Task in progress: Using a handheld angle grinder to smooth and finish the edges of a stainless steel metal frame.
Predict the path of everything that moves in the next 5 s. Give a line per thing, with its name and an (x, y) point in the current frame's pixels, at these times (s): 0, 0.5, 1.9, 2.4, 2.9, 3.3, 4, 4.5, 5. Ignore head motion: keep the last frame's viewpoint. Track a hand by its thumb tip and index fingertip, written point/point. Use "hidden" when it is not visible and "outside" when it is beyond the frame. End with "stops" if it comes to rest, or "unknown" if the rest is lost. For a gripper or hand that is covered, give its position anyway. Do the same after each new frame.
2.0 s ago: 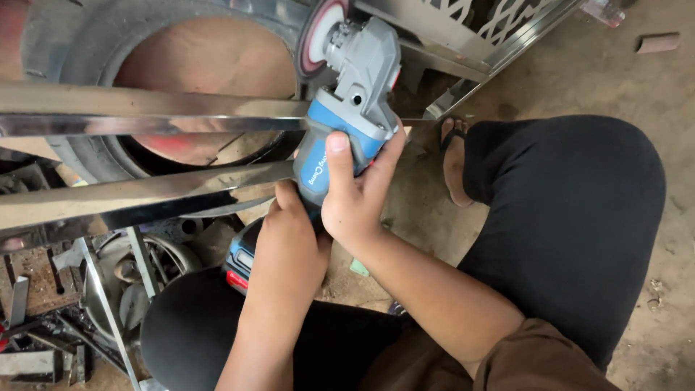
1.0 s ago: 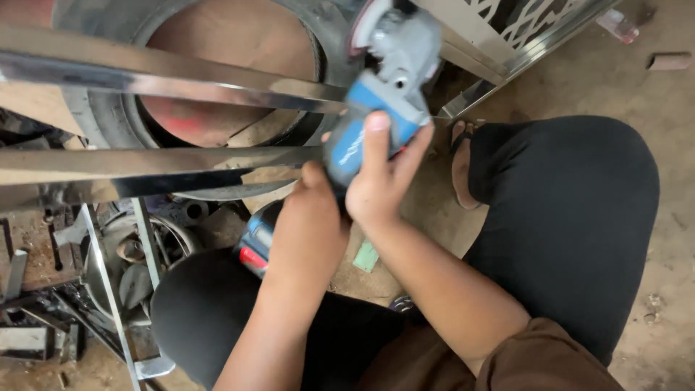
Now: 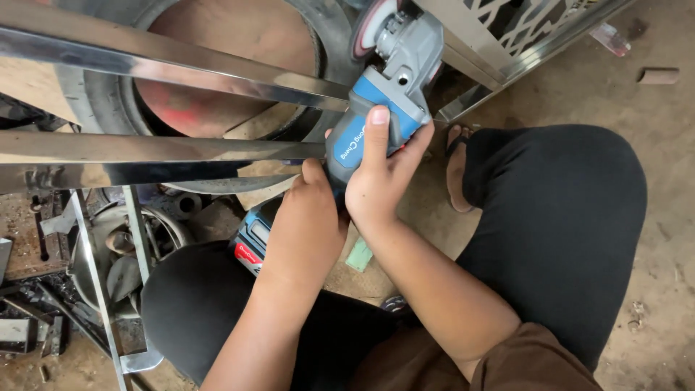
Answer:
blue and gray cordless angle grinder: (367, 128) (283, 131) (258, 129) (306, 124) (241, 117) (282, 111) (341, 115) (285, 121) (358, 106)
left hand: (344, 214)/(318, 183) (301, 212)/(271, 181) (286, 212)/(252, 182) (310, 213)/(284, 183) (284, 202)/(230, 159) (294, 210)/(259, 176) (325, 208)/(295, 170) (299, 203)/(260, 178) (337, 199)/(310, 157)
right hand: (361, 110)/(388, 92) (280, 120)/(333, 59) (240, 126)/(303, 47) (299, 120)/(340, 83) (215, 113)/(282, 34) (267, 109)/(315, 62) (345, 106)/(372, 84) (286, 108)/(338, 53) (367, 93)/(388, 81)

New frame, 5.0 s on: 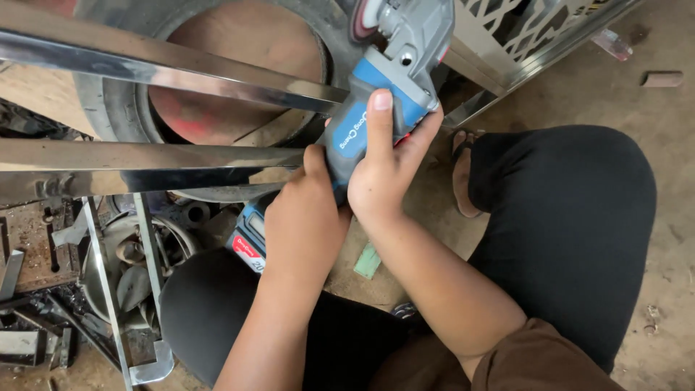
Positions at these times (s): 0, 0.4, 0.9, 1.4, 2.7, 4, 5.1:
blue and gray cordless angle grinder: (368, 112) (401, 118) (409, 124) (349, 105) (348, 126) (347, 115) (329, 130)
left hand: (348, 204)/(320, 163) (364, 204)/(343, 167) (379, 213)/(356, 173) (380, 224)/(356, 164) (357, 199)/(386, 165) (361, 185)/(388, 176) (348, 194)/(375, 183)
right hand: (380, 98)/(399, 86) (409, 95)/(430, 96) (416, 107)/(451, 104) (356, 107)/(294, 101) (327, 125)/(319, 112) (324, 104)/(315, 132) (297, 127)/(303, 143)

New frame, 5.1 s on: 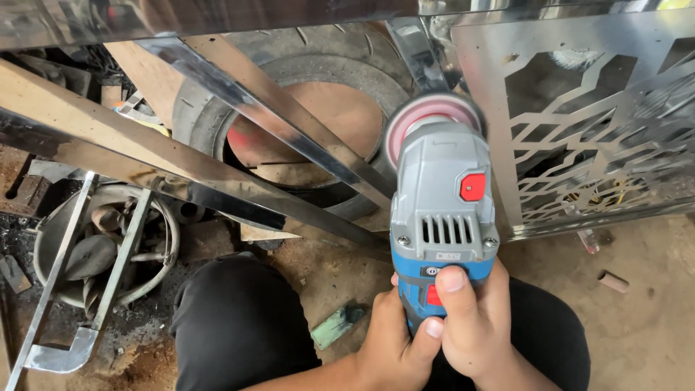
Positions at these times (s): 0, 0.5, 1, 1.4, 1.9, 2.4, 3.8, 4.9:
blue and gray cordless angle grinder: (440, 264) (471, 277) (459, 266) (461, 259) (458, 253) (435, 254) (433, 249) (444, 251)
left hand: (438, 323)/(439, 308) (448, 334)/(456, 288) (437, 324)/(458, 286) (436, 320)/(462, 277) (432, 315)/(460, 278) (417, 318)/(432, 278) (417, 318)/(438, 270) (428, 320)/(443, 285)
right hand: (444, 272)/(412, 261) (477, 286)/(572, 213) (445, 284)/(521, 195) (445, 280)/(531, 188) (446, 277)/(536, 186) (422, 281)/(504, 170) (431, 272)/(501, 160) (445, 274)/(509, 170)

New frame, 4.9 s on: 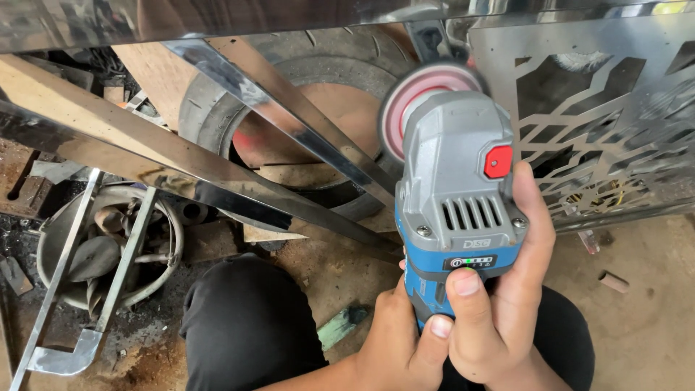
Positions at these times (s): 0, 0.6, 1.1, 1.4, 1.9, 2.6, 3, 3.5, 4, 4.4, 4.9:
blue and gray cordless angle grinder: (458, 252) (463, 250) (453, 245) (450, 249) (441, 244) (440, 242) (439, 246) (451, 243) (445, 243) (451, 251) (450, 236)
left hand: (444, 320)/(455, 285) (448, 318)/(458, 278) (442, 316)/(449, 262) (448, 317)/(440, 248) (443, 313)/(434, 242) (439, 313)/(440, 250) (446, 320)/(423, 243) (451, 315)/(450, 252) (449, 316)/(442, 246) (453, 324)/(427, 241) (450, 311)/(447, 253)
right hand: (462, 274)/(524, 171) (468, 273)/(534, 170) (457, 270)/(525, 156) (464, 269)/(511, 160) (455, 265)/(507, 150) (459, 267)/(507, 146) (458, 270)/(494, 157) (473, 267)/(515, 151) (465, 266)/(505, 150) (472, 277)/(513, 162) (472, 263)/(517, 143)

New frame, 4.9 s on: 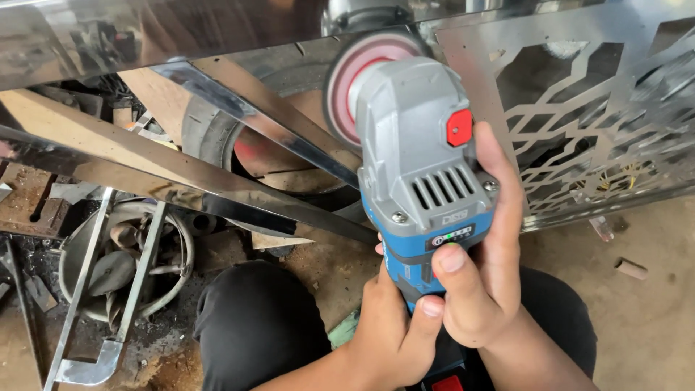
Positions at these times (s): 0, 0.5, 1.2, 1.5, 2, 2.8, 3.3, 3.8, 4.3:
blue and gray cordless angle grinder: (429, 228) (436, 236) (450, 241) (450, 242) (456, 244) (459, 246) (465, 247) stops
left hand: (433, 301)/(434, 246) (439, 306)/(436, 248) (452, 303)/(448, 246) (451, 305)/(443, 247) (458, 307)/(450, 255) (463, 308)/(459, 261) (468, 309)/(463, 263) stops
right hand: (443, 251)/(484, 135) (451, 257)/(488, 151) (464, 258)/(502, 160) (463, 259)/(502, 163) (470, 260)/(506, 166) (473, 262)/(511, 172) (480, 263)/(514, 175) stops

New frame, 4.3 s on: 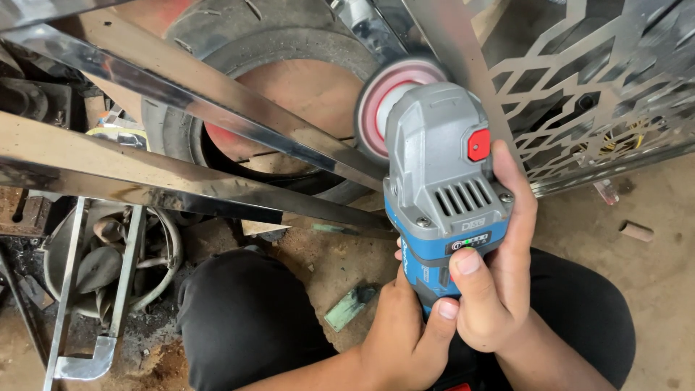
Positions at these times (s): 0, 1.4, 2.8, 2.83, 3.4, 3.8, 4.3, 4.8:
blue and gray cordless angle grinder: (446, 234) (453, 235) (456, 241) (457, 241) (444, 235) (428, 226) (430, 227) (432, 229)
left hand: (449, 304)/(443, 246) (456, 305)/(452, 255) (458, 305)/(459, 266) (458, 304)/(461, 266) (445, 304)/(440, 251) (430, 297)/(430, 240) (430, 299)/(433, 252) (434, 299)/(438, 256)
right hand: (458, 254)/(498, 150) (466, 255)/(500, 160) (471, 258)/(504, 173) (471, 259)/(505, 174) (459, 258)/(501, 154) (440, 253)/(486, 138) (440, 253)/(484, 141) (443, 253)/(483, 146)

